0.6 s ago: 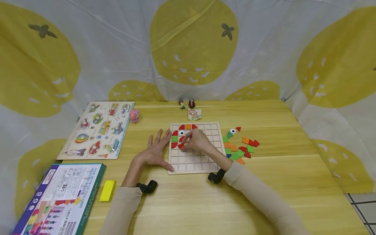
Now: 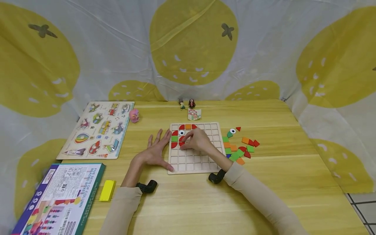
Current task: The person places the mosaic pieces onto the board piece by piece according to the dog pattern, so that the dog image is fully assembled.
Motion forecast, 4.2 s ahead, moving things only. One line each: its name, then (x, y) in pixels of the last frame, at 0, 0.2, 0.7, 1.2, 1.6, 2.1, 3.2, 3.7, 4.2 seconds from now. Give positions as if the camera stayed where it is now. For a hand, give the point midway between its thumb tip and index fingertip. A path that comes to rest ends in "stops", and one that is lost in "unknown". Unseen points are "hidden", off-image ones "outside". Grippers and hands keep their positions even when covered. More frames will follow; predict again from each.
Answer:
orange square tile: (245, 140) (245, 140) (245, 140) (246, 140) (243, 139) (239, 136) (189, 145) stops
right hand: (178, 146) (179, 146) (188, 143) (242, 141) (239, 141) (233, 138) (184, 145) (220, 136) (247, 142)

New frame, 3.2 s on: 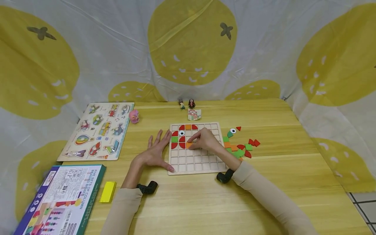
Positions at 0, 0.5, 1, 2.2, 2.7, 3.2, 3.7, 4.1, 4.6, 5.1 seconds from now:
red quarter-circle tile: (251, 142) (251, 141) (250, 141) (243, 132) (196, 137) stops
white eye tile: (233, 131) (233, 131) (233, 131) (233, 131) (233, 131) (233, 131) (233, 130) (233, 130) (234, 131) (201, 131)
right hand: (184, 146) (220, 136) (248, 142) (236, 134) (190, 139) (191, 139) (219, 131) (230, 131) (230, 132) (198, 132)

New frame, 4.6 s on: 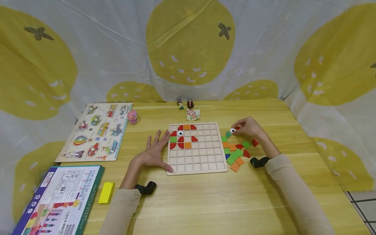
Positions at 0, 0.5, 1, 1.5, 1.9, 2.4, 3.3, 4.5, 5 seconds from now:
white eye tile: (233, 131) (200, 132) (193, 133) stops
red quarter-circle tile: (240, 146) (240, 146) (240, 146) (240, 146) (240, 146) (239, 146) (240, 138) (201, 133) (201, 133)
right hand: (229, 132) (197, 132) (190, 133) (207, 126) (237, 128) (235, 142) (236, 139) (203, 129) (233, 130)

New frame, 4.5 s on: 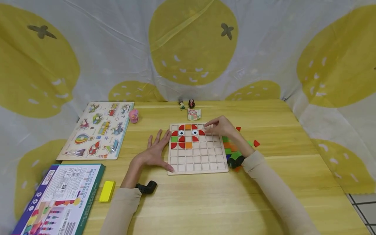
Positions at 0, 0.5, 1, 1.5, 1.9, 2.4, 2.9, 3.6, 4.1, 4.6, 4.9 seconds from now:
red triangle tile: (239, 129) (238, 129) (237, 129) (226, 127) (189, 133) stops
green square tile: (250, 143) (250, 143) (250, 143) (250, 143) (250, 143) (250, 143) (250, 143) (249, 142) (216, 138) (202, 138) (204, 138)
right hand: (204, 129) (235, 131) (234, 130) (221, 129) (185, 134) (184, 134) (198, 128) (244, 143) (214, 139) (200, 140) (201, 139)

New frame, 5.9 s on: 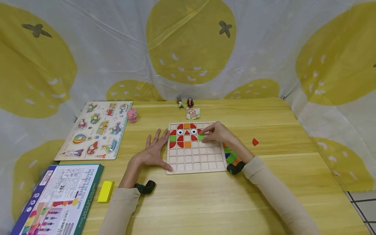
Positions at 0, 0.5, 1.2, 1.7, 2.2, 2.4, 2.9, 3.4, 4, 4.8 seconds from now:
red quarter-circle tile: (246, 153) (246, 153) (246, 141) (246, 142) (226, 139) (206, 143) (202, 143) stops
right hand: (198, 137) (233, 146) (242, 144) (243, 143) (222, 141) (204, 144) (199, 145) (201, 143) (252, 141) (248, 142)

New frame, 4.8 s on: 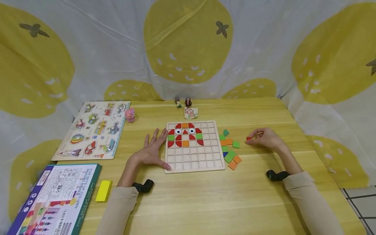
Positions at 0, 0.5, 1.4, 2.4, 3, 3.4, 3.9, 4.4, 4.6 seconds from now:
red quarter-circle tile: (248, 138) (248, 140) (195, 141) (193, 143) (193, 143) (193, 143) (193, 143) hidden hidden
green square tile: (236, 144) (236, 144) (236, 144) (236, 144) (237, 144) (237, 144) (218, 140) (186, 151) (186, 151)
right hand: (245, 141) (244, 138) (191, 144) (187, 144) (203, 137) (234, 146) (215, 142) (183, 152) (184, 151)

